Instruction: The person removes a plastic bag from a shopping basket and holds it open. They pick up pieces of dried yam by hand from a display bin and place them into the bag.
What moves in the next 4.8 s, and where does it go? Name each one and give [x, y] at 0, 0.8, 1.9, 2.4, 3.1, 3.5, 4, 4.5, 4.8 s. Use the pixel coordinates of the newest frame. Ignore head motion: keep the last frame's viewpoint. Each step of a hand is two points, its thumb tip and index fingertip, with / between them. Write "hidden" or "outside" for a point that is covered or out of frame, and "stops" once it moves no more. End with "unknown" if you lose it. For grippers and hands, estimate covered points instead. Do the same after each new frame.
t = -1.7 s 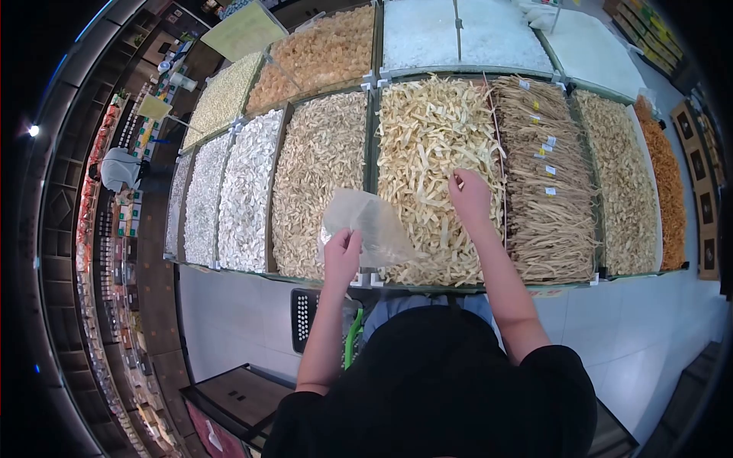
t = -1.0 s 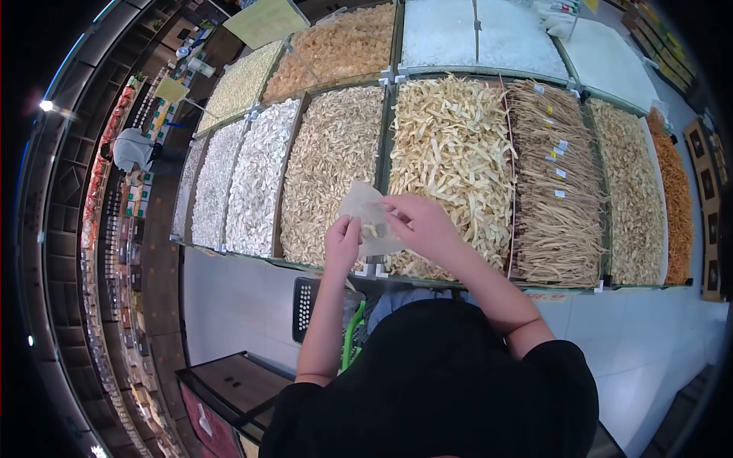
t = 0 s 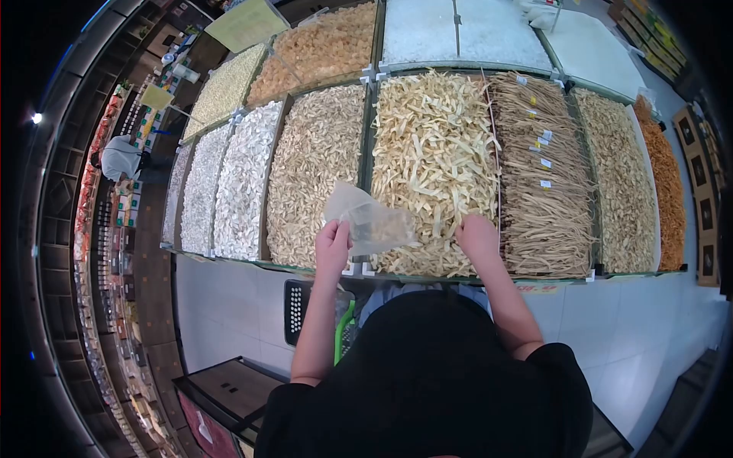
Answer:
clear plastic bag: [366, 222] [362, 222] [356, 220] [359, 223] [357, 221] [354, 220] [354, 217] [356, 215] [353, 211]
pale dried yam slice: hidden [452, 201] [357, 230] hidden hidden hidden hidden hidden hidden
right hand: [454, 229]/[467, 229] [454, 207]/[460, 211] [367, 227]/[371, 218] [455, 221]/[463, 218] [448, 214]/[455, 216] [449, 211]/[454, 211] [447, 199]/[453, 198] [440, 198]/[448, 193] [440, 188]/[443, 186]

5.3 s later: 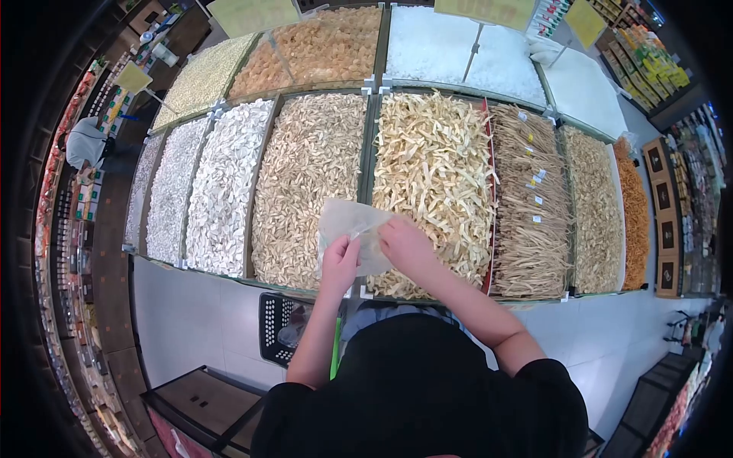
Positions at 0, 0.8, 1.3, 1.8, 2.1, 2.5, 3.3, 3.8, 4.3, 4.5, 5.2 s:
clear plastic bag: [357, 232] [349, 220] [343, 216] [339, 223] [338, 227] [337, 230] [334, 217] [332, 218] [332, 224] [334, 227] [323, 232]
pale dried yam slice: hidden hidden [445, 138] [417, 224] [375, 235] [376, 241] hidden hidden hidden hidden hidden
pale dried yam slice: hidden hidden hidden hidden hidden hidden hidden [418, 146] [394, 213] [378, 225] [351, 243]
left hand: [357, 239]/[357, 254] [354, 225]/[348, 239] [353, 222]/[354, 234] [351, 228]/[348, 243] [356, 237]/[348, 253] [351, 239]/[343, 255] [348, 229]/[340, 244] [347, 230]/[339, 244] [347, 228]/[344, 247] [343, 228]/[345, 250] [340, 238]/[337, 260]
right hand: [381, 240]/[383, 232] [438, 140]/[446, 138] [442, 137]/[444, 137] [423, 228]/[422, 226] [389, 243]/[389, 237] [384, 247]/[382, 238] [412, 149]/[421, 149] [420, 144]/[426, 147] [406, 214]/[410, 214] [391, 226]/[395, 224] [354, 249]/[352, 231]

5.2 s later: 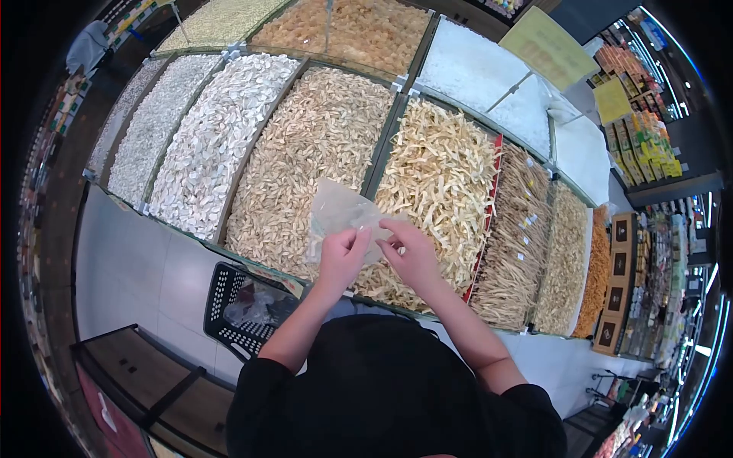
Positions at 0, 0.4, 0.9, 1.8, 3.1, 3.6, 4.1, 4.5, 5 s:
clear plastic bag: [349, 218] [360, 220] [387, 227] [411, 239] [413, 238] [419, 240] stops
pale dried yam slice: [378, 238] [362, 240] [374, 251] [396, 261] [401, 257] hidden hidden hidden hidden
pale dried yam slice: hidden hidden hidden [446, 242] [463, 251] hidden hidden hidden hidden
pale dried yam slice: hidden hidden hidden hidden hidden hidden [478, 263] [454, 249] hidden
left hand: [368, 230]/[354, 252] [357, 247]/[342, 258] [366, 253]/[352, 262] [389, 260]/[374, 270] [392, 258]/[379, 270] [389, 257]/[378, 270] [393, 258]/[381, 270] stops
right hand: [379, 245]/[383, 226] [396, 205]/[398, 198] [423, 207]/[427, 188] [449, 264]/[448, 253] [460, 258]/[464, 242] [463, 273]/[466, 269] [491, 268]/[492, 265] [465, 257]/[468, 249] [471, 264]/[476, 260]

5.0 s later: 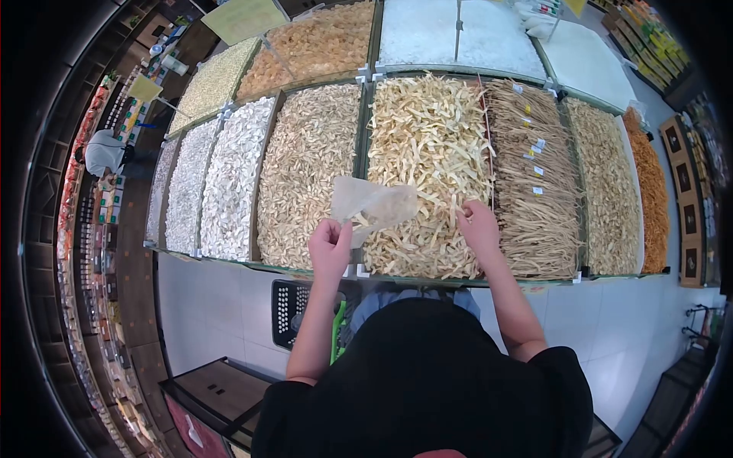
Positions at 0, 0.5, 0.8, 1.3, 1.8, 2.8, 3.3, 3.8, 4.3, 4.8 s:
clear plastic bag: [371, 206] [368, 207] [365, 206] [358, 202] [363, 208] [367, 207] [358, 205] [355, 207] stops
pale dried yam slice: hidden [447, 214] [436, 203] [375, 220] [361, 217] hidden hidden hidden hidden hidden
pale dried yam slice: hidden hidden hidden hidden hidden [465, 191] [406, 205] [416, 204] hidden hidden
right hand: [459, 212]/[464, 206] [450, 215]/[458, 218] [452, 210]/[456, 212] [393, 213]/[393, 208] [398, 206]/[397, 200] [467, 189]/[473, 189] [414, 209]/[414, 204] [419, 213]/[421, 202] [462, 193]/[467, 189] [461, 189]/[463, 185]

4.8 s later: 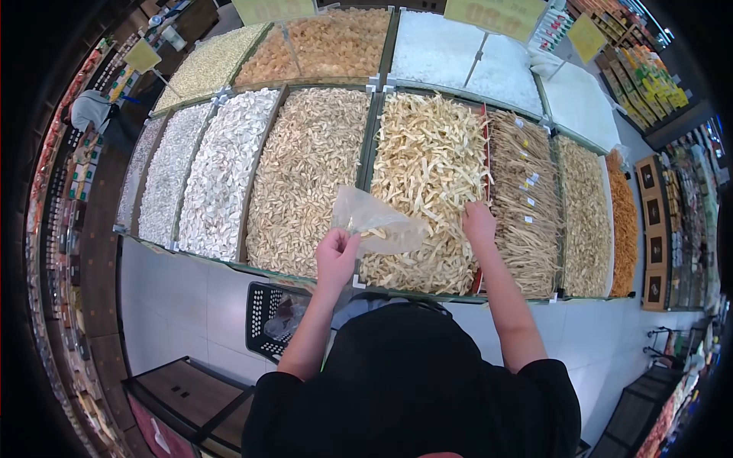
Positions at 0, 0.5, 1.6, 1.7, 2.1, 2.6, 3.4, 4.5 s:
clear plastic bag: [374, 222] [369, 218] [364, 215] [366, 218] [368, 219] [360, 220] [363, 216] [359, 221]
pale dried yam slice: hidden [464, 205] [383, 231] hidden hidden hidden hidden hidden
pale dried yam slice: hidden hidden hidden hidden hidden [464, 204] [371, 232] hidden
right hand: [466, 212]/[468, 209] [464, 208]/[465, 203] [395, 238]/[392, 226] [428, 231]/[429, 221] [458, 212]/[462, 207] [463, 208]/[465, 206] [386, 240]/[381, 230] [448, 214]/[452, 212]

